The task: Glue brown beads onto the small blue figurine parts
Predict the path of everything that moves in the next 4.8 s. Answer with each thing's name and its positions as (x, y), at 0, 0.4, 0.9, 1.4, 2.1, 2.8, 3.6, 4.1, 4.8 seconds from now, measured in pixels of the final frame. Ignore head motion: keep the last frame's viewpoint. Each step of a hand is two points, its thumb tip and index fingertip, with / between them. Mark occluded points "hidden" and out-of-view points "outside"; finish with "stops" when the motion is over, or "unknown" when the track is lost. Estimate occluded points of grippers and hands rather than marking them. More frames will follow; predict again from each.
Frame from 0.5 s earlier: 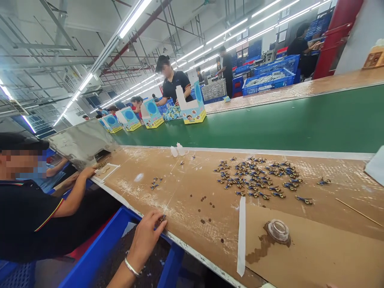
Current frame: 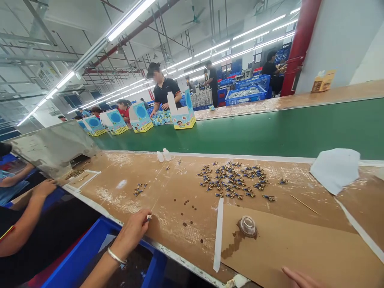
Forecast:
small blue and gold figurine part: (149, 217) (164, 219) (203, 223) (226, 218) (237, 221) (243, 212) (228, 201) (226, 203) (252, 216)
left hand: (146, 221)/(153, 216) (165, 219)/(164, 217) (202, 221)/(198, 219) (228, 215)/(222, 214) (241, 220)/(234, 221) (248, 215)/(239, 212) (230, 199)/(222, 196) (228, 205)/(221, 201) (248, 216)/(252, 216)

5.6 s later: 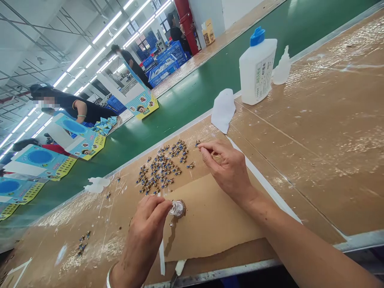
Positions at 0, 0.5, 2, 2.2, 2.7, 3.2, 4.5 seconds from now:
small blue and gold figurine part: (172, 206) (171, 207) (138, 256) (147, 241) (169, 206) (169, 205) (147, 260)
left hand: (167, 208)/(173, 204) (165, 211)/(172, 208) (131, 266)/(132, 257) (148, 230)/(152, 226) (165, 208)/(172, 208) (165, 207)/(171, 205) (144, 269)/(145, 262)
right hand: (205, 149)/(198, 149) (206, 149)/(198, 148) (185, 246)/(170, 236) (203, 211)/(191, 204) (207, 207)/(194, 200) (208, 206)/(197, 199) (158, 273)/(157, 282)

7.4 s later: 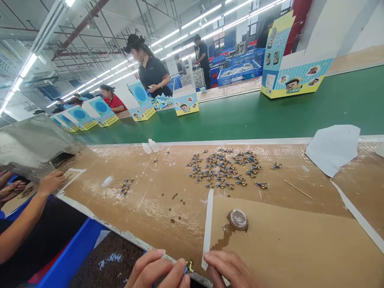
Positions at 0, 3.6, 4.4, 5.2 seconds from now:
small blue and gold figurine part: hidden (175, 221) (181, 217) (193, 223)

